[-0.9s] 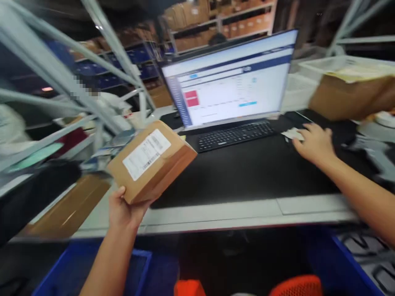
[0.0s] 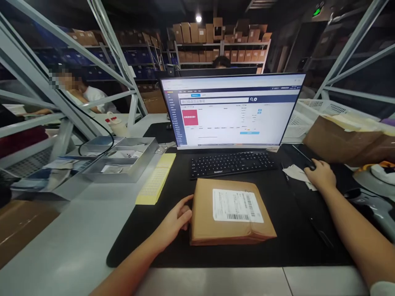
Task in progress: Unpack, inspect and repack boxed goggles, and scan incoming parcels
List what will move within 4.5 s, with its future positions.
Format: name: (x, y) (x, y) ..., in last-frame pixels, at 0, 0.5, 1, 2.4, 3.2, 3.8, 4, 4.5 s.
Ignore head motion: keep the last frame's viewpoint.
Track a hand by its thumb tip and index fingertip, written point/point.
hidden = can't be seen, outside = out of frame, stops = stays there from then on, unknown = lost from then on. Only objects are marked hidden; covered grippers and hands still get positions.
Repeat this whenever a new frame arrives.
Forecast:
small brown parcel with white label: (231, 210) (229, 210) (225, 210) stops

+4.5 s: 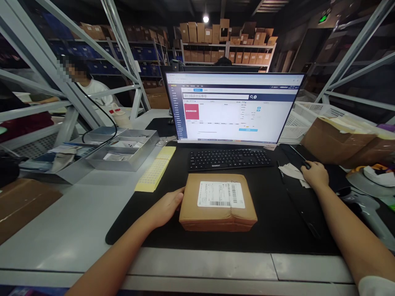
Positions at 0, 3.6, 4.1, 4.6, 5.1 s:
left hand: (184, 191)/(195, 185) (182, 214)/(192, 183) (181, 207)/(191, 182) (181, 204)/(190, 182) (181, 203)/(190, 182)

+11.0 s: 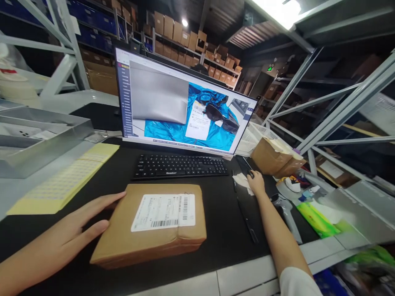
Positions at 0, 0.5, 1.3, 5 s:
small brown parcel with white label: (157, 220) (159, 220) (161, 219) (172, 223)

